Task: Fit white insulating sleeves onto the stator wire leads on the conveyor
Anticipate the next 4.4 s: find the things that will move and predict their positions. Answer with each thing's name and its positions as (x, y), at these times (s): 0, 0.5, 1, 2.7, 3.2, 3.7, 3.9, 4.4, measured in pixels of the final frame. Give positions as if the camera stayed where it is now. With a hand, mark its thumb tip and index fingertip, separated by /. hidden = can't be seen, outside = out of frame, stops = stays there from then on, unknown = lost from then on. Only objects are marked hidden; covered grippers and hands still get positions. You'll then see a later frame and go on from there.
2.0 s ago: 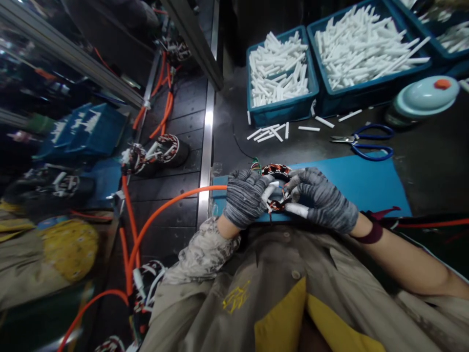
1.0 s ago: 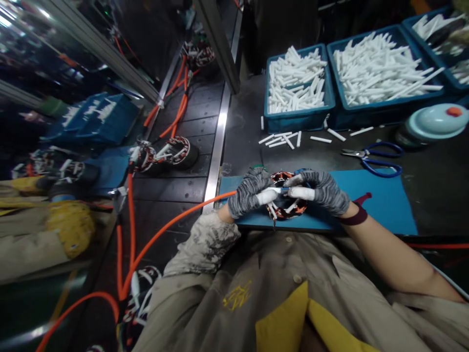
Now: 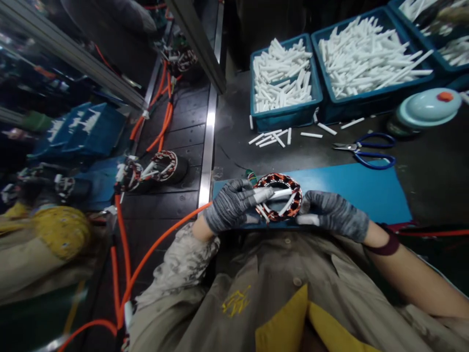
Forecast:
copper-wound stator with orange cable: (277, 197) (266, 185) (268, 182) hidden (262, 181) (261, 182) (261, 182) (265, 183)
white insulating sleeve: (311, 135) (308, 134) (317, 181) hidden (295, 178) (293, 177) (293, 177) (296, 185)
white insulating sleeve: (327, 128) (327, 128) (327, 128) (320, 146) (308, 192) (296, 191) (289, 192) (281, 198)
left hand: (263, 217)/(270, 193) (287, 204)/(275, 161) (268, 205)/(268, 193) unknown
right hand: (299, 221)/(298, 213) (306, 145)/(303, 141) (310, 184)/(308, 178) (318, 153)/(320, 145) (310, 193)/(304, 188) (308, 194)/(300, 189) (298, 198)/(289, 193) (281, 195)/(284, 211)

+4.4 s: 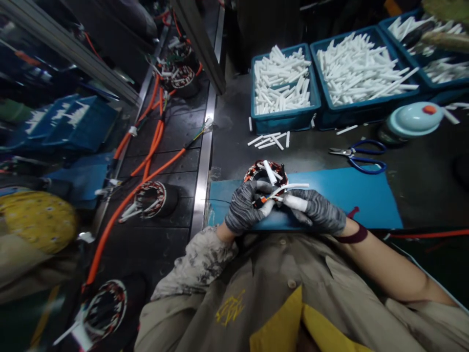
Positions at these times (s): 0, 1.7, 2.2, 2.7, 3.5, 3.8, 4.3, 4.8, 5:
copper-wound stator with orange cable: (266, 184) (144, 261) (66, 333) stops
copper-wound stator with orange cable: (153, 199) (153, 199) (153, 199) (154, 181) (229, 181) (236, 187) (252, 208) (262, 201) (261, 200)
left hand: (270, 199)/(270, 190) (174, 263)/(158, 253) (160, 231)/(128, 222) (189, 187)/(169, 182) (257, 217)/(257, 179) (191, 197)/(193, 185) (165, 175)/(153, 168) (239, 226)/(239, 193) (269, 209)/(273, 199)
right hand: (281, 196)/(284, 212) (316, 200)/(313, 196) (315, 202)/(310, 197) (312, 201)/(306, 197) (311, 198)/(308, 195) (261, 206)/(252, 187) (277, 213)/(259, 205) (294, 210)/(278, 200) (283, 200)/(268, 192)

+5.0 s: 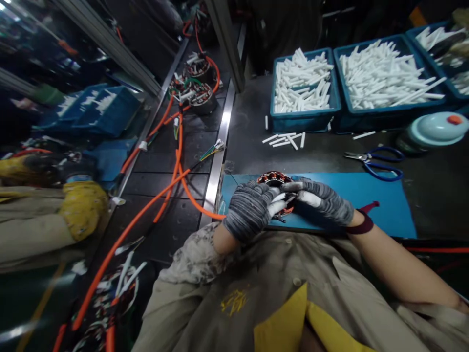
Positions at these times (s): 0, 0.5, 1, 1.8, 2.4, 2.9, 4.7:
left hand: (281, 204)/(285, 194) (270, 195)/(273, 197) (274, 199)/(274, 199) (291, 199)/(281, 195) (269, 215)/(270, 200) (285, 221)/(280, 187) (266, 210)/(272, 196)
right hand: (297, 195)/(281, 186) (278, 198)/(272, 196) (278, 196)/(271, 193) (295, 194)/(294, 189) (283, 218)/(275, 207) (292, 190)/(285, 181) (306, 169)/(303, 176)

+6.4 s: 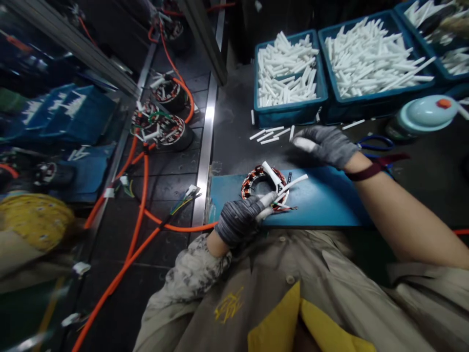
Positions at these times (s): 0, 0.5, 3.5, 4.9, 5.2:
copper-wound stator with orange cable: (265, 190) (265, 191) hidden outside outside
copper-wound stator with orange cable: (173, 131) (173, 131) (173, 131) (238, 177) (242, 174)
white insulating sleeve: (292, 133) (315, 169) hidden hidden hidden
left hand: (267, 208)/(275, 194) (267, 212)/(273, 200) (138, 245)/(114, 233) (243, 210)/(229, 161) (193, 199)/(188, 188)
right hand: (291, 143)/(290, 145) (310, 168)/(308, 162) (313, 202)/(307, 197) (312, 197)/(308, 192) (262, 197)/(257, 183)

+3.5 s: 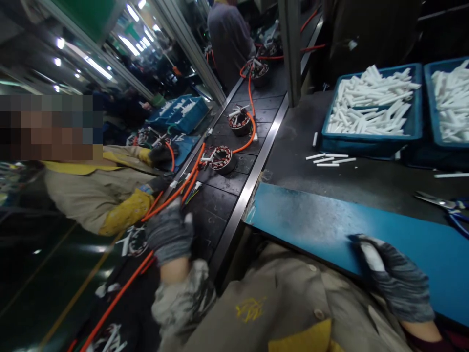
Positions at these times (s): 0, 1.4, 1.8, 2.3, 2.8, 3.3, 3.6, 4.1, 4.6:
copper-wound stator with orange cable: (222, 159) (289, 189) (289, 188) (287, 191) (292, 198) (307, 217) (315, 212) (320, 214) (314, 217)
left hand: (196, 212)/(186, 197) (284, 220)/(287, 173) (241, 194)/(239, 184) unknown
right hand: (364, 246)/(356, 237) (365, 240)/(360, 232) (306, 216)/(304, 201) (282, 208)/(279, 189) (283, 218)/(286, 209) (322, 234)/(315, 223) (346, 225)/(336, 203) (343, 215)/(328, 200) (313, 216)/(313, 216)

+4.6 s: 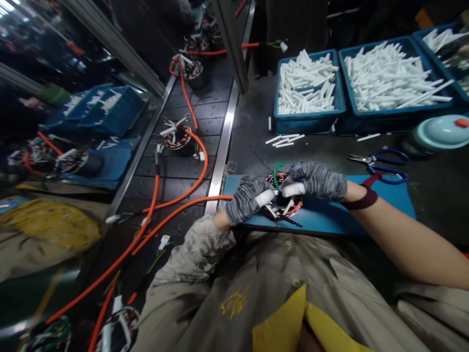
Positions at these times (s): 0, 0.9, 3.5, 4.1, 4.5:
copper-wound stator with orange cable: (282, 196) (282, 198) (276, 184) stops
handful of white insulating sleeves: hidden hidden (329, 85) (311, 158) (316, 157)
left hand: (271, 192)/(274, 195) (277, 192)/(275, 196) (266, 205)/(280, 180) (275, 208)/(274, 175) (280, 213)/(279, 180)
right hand: (281, 194)/(281, 195) (278, 190)/(281, 195) (321, 89)/(328, 72) (317, 163)/(316, 150) (297, 186)/(285, 183)

